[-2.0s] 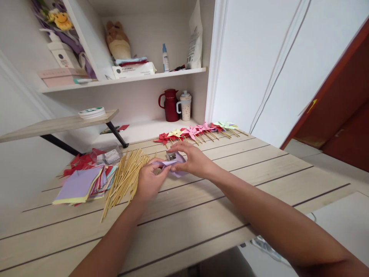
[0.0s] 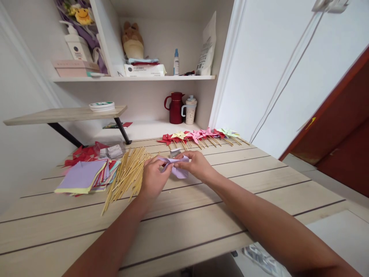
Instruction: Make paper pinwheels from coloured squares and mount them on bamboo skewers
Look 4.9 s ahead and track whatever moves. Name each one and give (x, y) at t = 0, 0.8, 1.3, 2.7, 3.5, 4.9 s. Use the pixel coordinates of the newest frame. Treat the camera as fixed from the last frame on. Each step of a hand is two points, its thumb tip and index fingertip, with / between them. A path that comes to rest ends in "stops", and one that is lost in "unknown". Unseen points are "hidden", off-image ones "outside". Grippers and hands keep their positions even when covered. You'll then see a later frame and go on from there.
purple paper pinwheel: (175, 164) (179, 149) (175, 152) (161, 156) (166, 155) (169, 155)
left hand: (171, 164)/(172, 167) (168, 154)/(171, 152) (178, 159)/(178, 154) (161, 156)/(159, 153) (167, 157)/(166, 155) (172, 158)/(170, 156)
right hand: (174, 165)/(175, 163) (179, 150)/(182, 153) (176, 155)/(180, 156) (179, 164)/(174, 152) (170, 163)/(171, 165) (173, 158)/(178, 164)

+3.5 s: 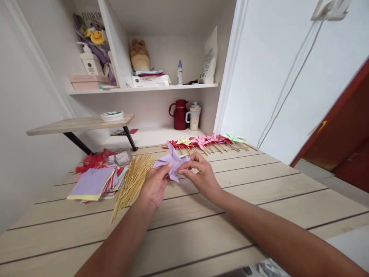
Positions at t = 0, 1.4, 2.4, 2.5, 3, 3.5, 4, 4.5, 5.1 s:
purple paper pinwheel: (173, 162) (176, 162) (178, 164) (178, 163) (178, 164) (180, 163) (179, 162) (177, 163) (158, 161)
left hand: (175, 164)/(173, 162) (179, 165)/(177, 163) (179, 165)/(176, 165) (179, 165)/(176, 165) (181, 167)/(178, 167) (183, 167)/(179, 165) (182, 166)/(178, 165) (179, 166)/(176, 167) (161, 162)/(156, 164)
right hand: (178, 170)/(178, 172) (180, 165)/(185, 171) (179, 169)/(178, 164) (179, 169)/(180, 166) (180, 168)/(187, 171) (181, 166)/(188, 170) (180, 167)/(186, 170) (180, 166)/(184, 168) (190, 157)/(188, 159)

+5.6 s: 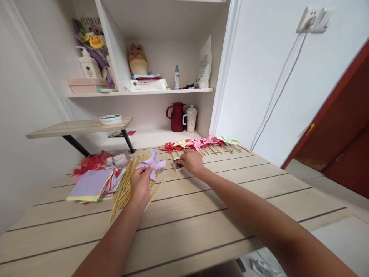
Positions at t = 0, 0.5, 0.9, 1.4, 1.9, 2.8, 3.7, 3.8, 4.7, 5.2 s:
purple paper pinwheel: (154, 164) (159, 166) (159, 166) (160, 166) (161, 166) stops
small metal thumbtack: hidden hidden (182, 166) (186, 183) (190, 183) (184, 184) (186, 185) stops
left hand: (155, 165)/(152, 167) (159, 167)/(157, 167) (159, 167)/(156, 167) (161, 167)/(157, 169) stops
right hand: (180, 161)/(180, 163) (178, 165)/(178, 168) (182, 166)/(183, 170) (185, 182)/(185, 183) (190, 186)/(189, 183) (185, 186)/(185, 183) (188, 187)/(187, 187) (188, 187)/(187, 186) (193, 191)/(190, 188) (192, 192)/(189, 188)

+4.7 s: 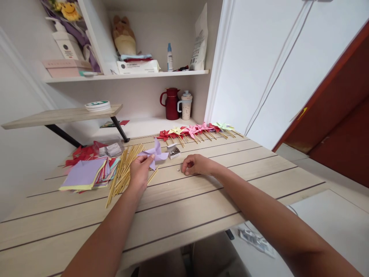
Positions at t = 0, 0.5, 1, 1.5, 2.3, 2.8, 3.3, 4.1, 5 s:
purple paper pinwheel: (156, 155) (156, 155) (157, 155) (158, 155) (165, 153) (168, 155) (169, 155) (171, 154) (172, 154)
small metal thumbtack: (183, 172) (183, 171) (183, 171) (183, 171) (176, 157) (180, 153) (176, 158) hidden hidden
left hand: (156, 155)/(153, 156) (156, 156)/(154, 156) (157, 156)/(154, 157) (158, 156)/(155, 157) (166, 155)/(163, 155) (168, 156)/(165, 157) (171, 157)/(168, 156) (175, 159)/(173, 156) (175, 159)/(173, 155)
right hand: (187, 175)/(184, 173) (186, 176)/(184, 173) (187, 176)/(185, 173) (186, 175)/(185, 173) (177, 159)/(179, 161) (180, 155)/(182, 156) (175, 160)/(177, 161) stops

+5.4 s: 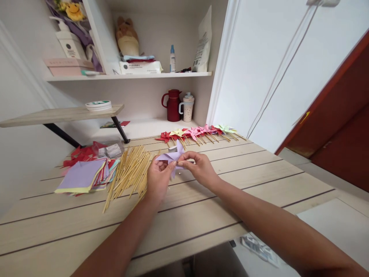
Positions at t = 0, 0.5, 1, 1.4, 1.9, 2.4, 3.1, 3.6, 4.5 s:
right hand: (178, 162)/(180, 164) (177, 161)/(180, 163) (179, 161)/(180, 164) (178, 160)/(181, 163) (177, 160)/(183, 147) (177, 160)/(178, 146) (177, 160)/(179, 163) (177, 160)/(182, 165) (178, 160)/(184, 164)

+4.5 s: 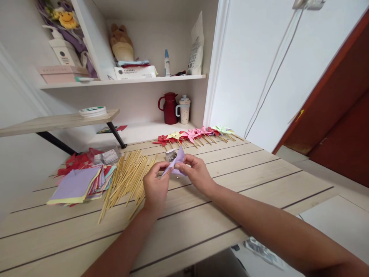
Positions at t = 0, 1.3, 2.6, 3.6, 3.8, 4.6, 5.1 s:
left hand: (172, 167)/(170, 166) (172, 164)/(169, 163) (169, 168)/(173, 167) (173, 170)/(176, 170) stops

